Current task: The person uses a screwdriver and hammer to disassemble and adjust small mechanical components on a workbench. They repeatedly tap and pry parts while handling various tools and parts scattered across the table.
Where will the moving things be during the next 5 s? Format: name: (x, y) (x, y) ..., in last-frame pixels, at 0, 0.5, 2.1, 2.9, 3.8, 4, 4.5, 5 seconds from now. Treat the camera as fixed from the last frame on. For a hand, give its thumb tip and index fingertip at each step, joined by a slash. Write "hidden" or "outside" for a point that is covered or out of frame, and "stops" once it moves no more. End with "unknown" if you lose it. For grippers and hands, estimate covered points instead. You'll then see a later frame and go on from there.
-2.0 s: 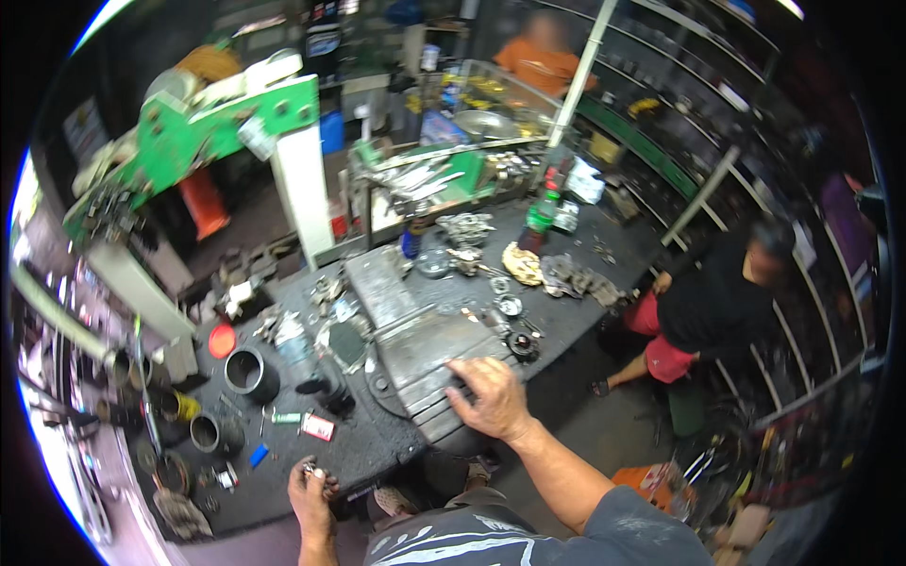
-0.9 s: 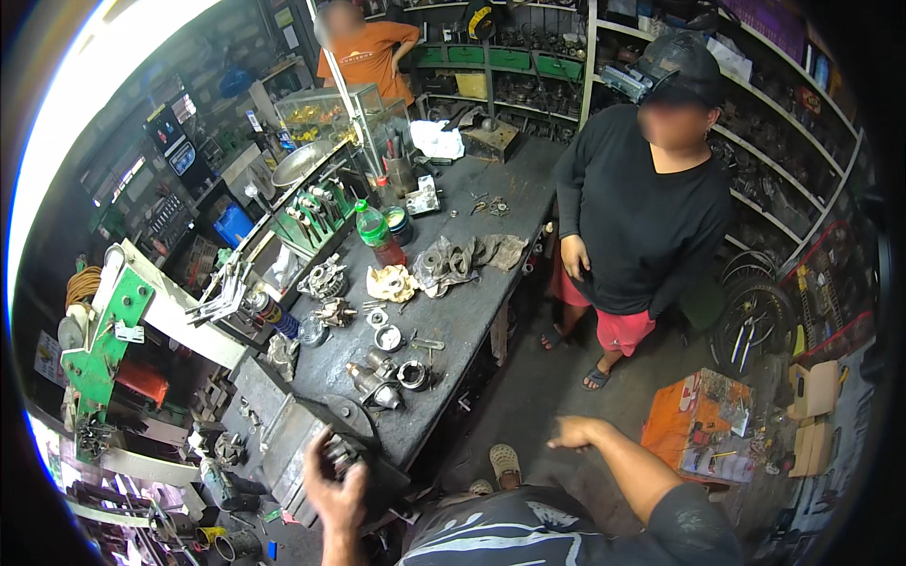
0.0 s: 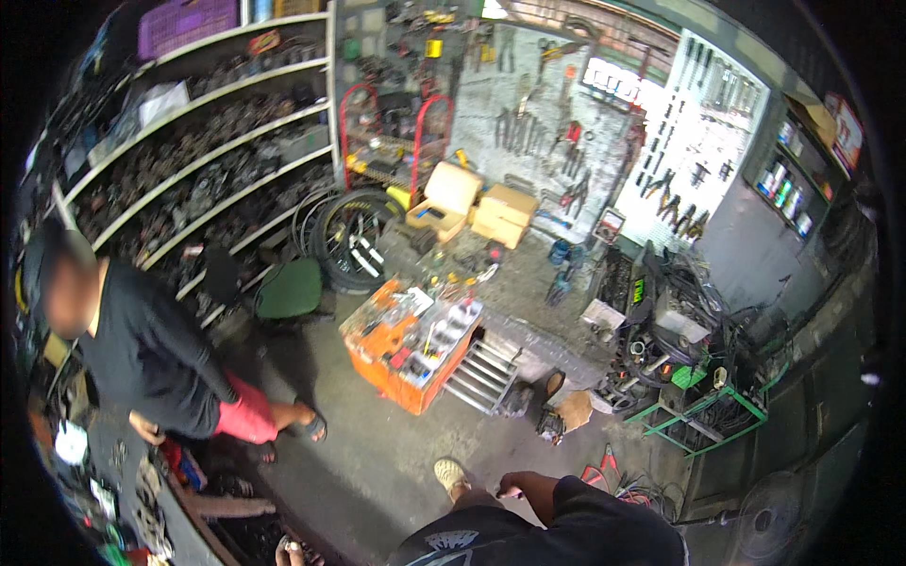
small black and metal brush holder: hidden hidden hidden (432, 405) outside outside hidden hidden
needle-nose pliers with black and yellow handles: (701, 224) (701, 224) (704, 246) hidden outside outside hidden hidden
left hand: (292, 542)/(289, 535) (361, 436)/(360, 438) (437, 409)/(413, 410) (443, 399)/(425, 395) outside unknown
right hand: (492, 498)/(506, 495) (514, 406)/(520, 404) (702, 254)/(697, 262) (597, 255)/(589, 259) (255, 549)/(271, 552) outside outside outside

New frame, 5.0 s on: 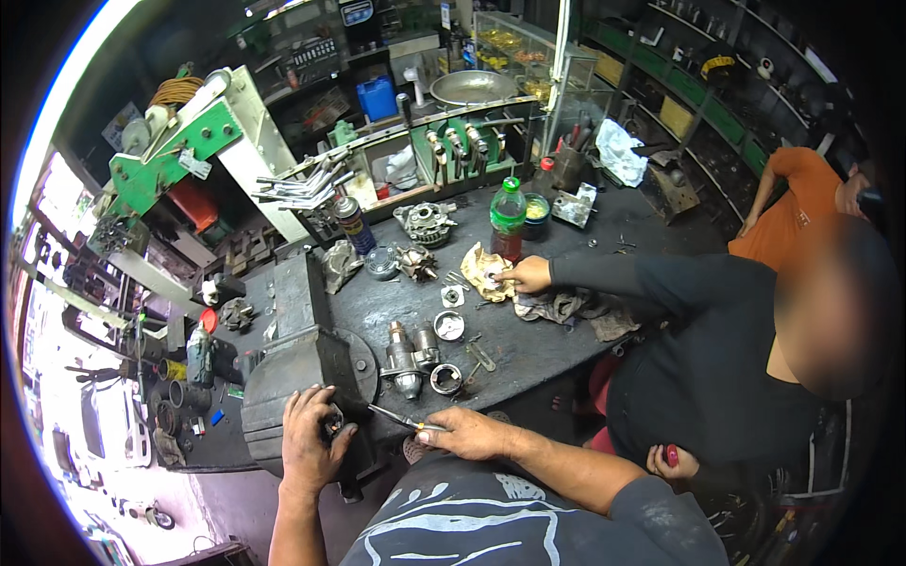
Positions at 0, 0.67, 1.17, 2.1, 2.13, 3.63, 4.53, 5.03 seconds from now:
needle-nose pliers with black and yellow handles: (411, 423) (469, 363) (402, 433) (387, 439) stops
right hand: (415, 437)/(424, 438) (467, 374)/(466, 384) (411, 447)/(420, 450) (400, 454)/(401, 453) stops

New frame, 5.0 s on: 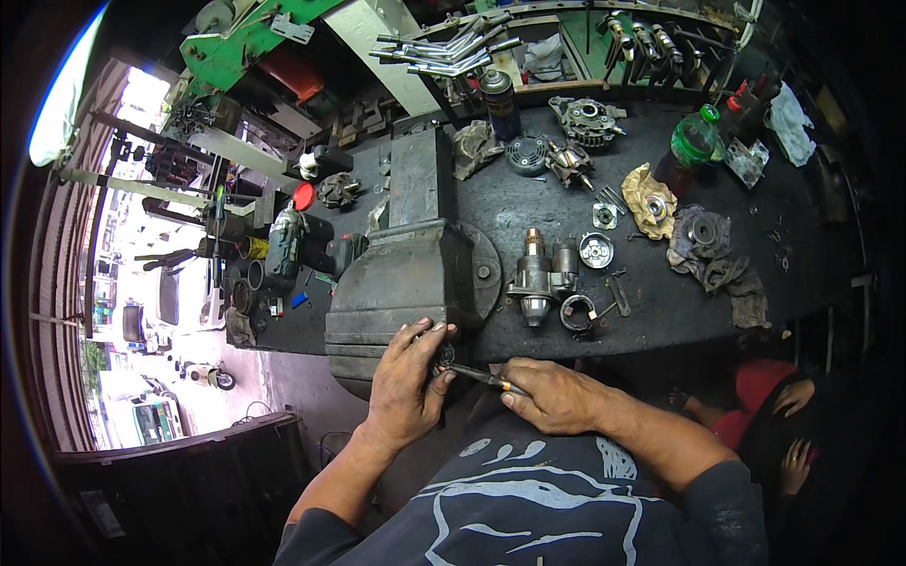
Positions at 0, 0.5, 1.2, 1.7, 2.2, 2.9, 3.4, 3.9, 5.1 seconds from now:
small black and metal brush holder: (442, 358) (443, 359) (513, 356) (531, 367) (530, 384) (531, 376) (488, 360) (498, 379) (421, 352)
needle-nose pliers with black and yellow handles: (491, 379) (491, 378) (535, 325) (561, 330) (564, 336) (571, 331) (541, 341) (531, 327) (488, 373)
left hand: (456, 372)/(441, 326) (456, 371)/(442, 325) (524, 392)/(496, 360) (525, 385)/(524, 375) (538, 417)/(525, 366) (524, 398)/(514, 367) (507, 379)/(475, 321) (508, 405)/(489, 341) (433, 362)/(431, 324)
right hand: (503, 399)/(513, 392) (502, 398)/(514, 393) (524, 368)/(516, 352) (533, 385)/(532, 351) (553, 384)/(534, 353) (553, 386)/(541, 356) (518, 400)/(519, 363) (520, 378)/(531, 359) (498, 399)/(511, 394)

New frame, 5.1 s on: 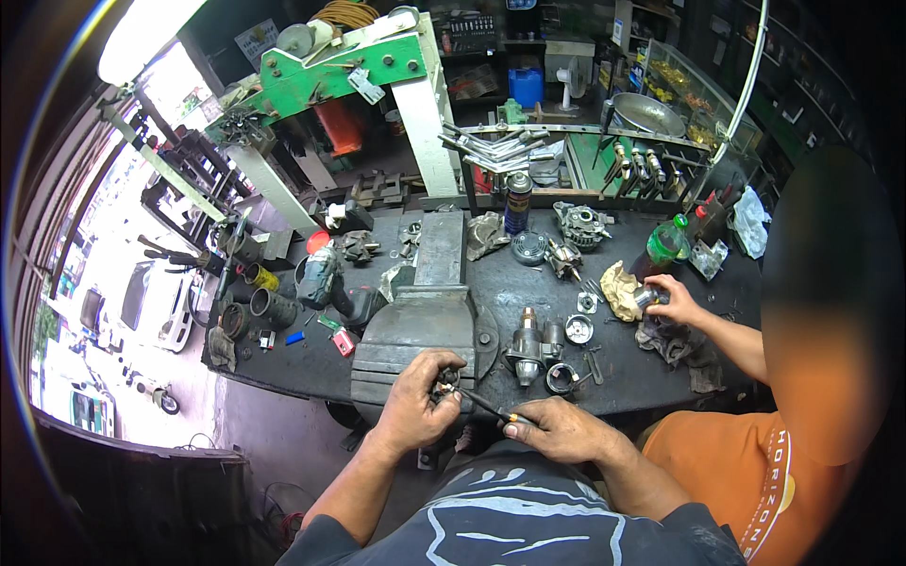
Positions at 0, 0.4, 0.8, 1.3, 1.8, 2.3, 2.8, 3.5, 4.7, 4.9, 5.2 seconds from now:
needle-nose pliers with black and yellow handles: (497, 410) (504, 415) (489, 414) (487, 413) (484, 416) (492, 414) (490, 417) (482, 417) stops
left hand: (455, 395)/(458, 362) (462, 403)/(464, 365) (452, 400)/(451, 363) (441, 398)/(434, 387) (438, 391)/(432, 382) (449, 403)/(450, 361) (449, 401)/(455, 369) (450, 401)/(448, 382) stops
right hand: (506, 430)/(513, 430) (507, 433)/(511, 435) (493, 431)/(504, 438) (488, 429)/(499, 437) (485, 431)/(494, 438) (494, 430)/(502, 439) (492, 434)/(497, 443) (481, 430)/(492, 442) (484, 434)/(496, 444) stops

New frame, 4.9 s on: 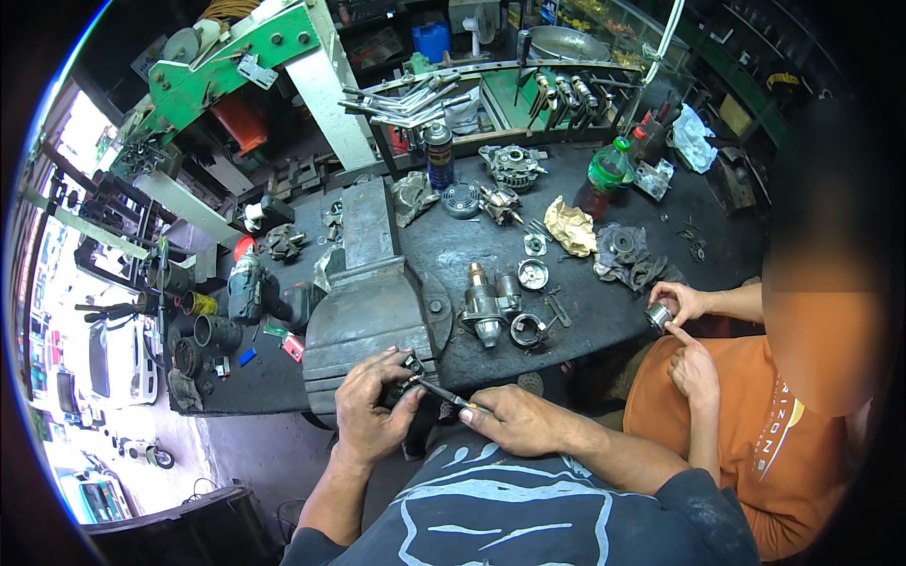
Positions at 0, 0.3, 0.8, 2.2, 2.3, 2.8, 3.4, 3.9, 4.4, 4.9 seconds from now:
small black and metal brush holder: (403, 376) (405, 375) (406, 376) (468, 371) (467, 371) (461, 382) (458, 383) (465, 388) stops
needle-nose pliers with black and yellow handles: (459, 402) (459, 401) (459, 402) (489, 354) (489, 353) (481, 364) (471, 363) (481, 344) (479, 345) (471, 357)
left hand: (421, 391)/(407, 373) (423, 390)/(408, 373) (424, 389)/(408, 374) (466, 390)/(464, 379) (468, 393)/(466, 382) (465, 406)/(462, 396) (461, 403)/(457, 394) (483, 415)/(456, 356) (471, 411)/(455, 366) (468, 411)/(470, 369)
right hand: (460, 414)/(479, 422) (460, 413)/(481, 424) (459, 414)/(482, 425) (465, 407)/(465, 371) (467, 407)/(468, 375) (468, 413)/(463, 367) (468, 412)/(462, 371) (485, 392)/(462, 368) (492, 379)/(478, 375) (486, 388)/(464, 383)

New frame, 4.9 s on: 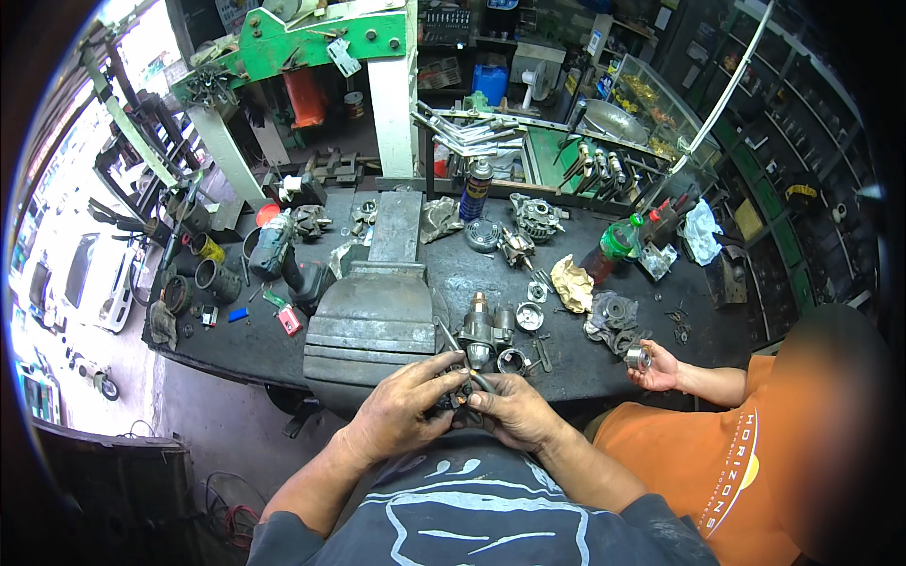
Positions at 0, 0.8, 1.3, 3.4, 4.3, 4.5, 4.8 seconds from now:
small black and metal brush holder: (456, 395) (451, 377) (452, 375) (318, 388) (308, 334) stops
left hand: (451, 411)/(465, 371) (441, 397)/(441, 374) (445, 399)/(445, 374) (304, 395)/(304, 376) (294, 332)/(301, 321) (293, 329)/(302, 318) (288, 334)/(294, 321)
right hand: (473, 394)/(452, 387) (467, 382)/(446, 375) (468, 381)/(449, 375) (333, 405)/(333, 373) (421, 431)/(407, 423) (413, 427)/(404, 420) (410, 422)/(404, 415)

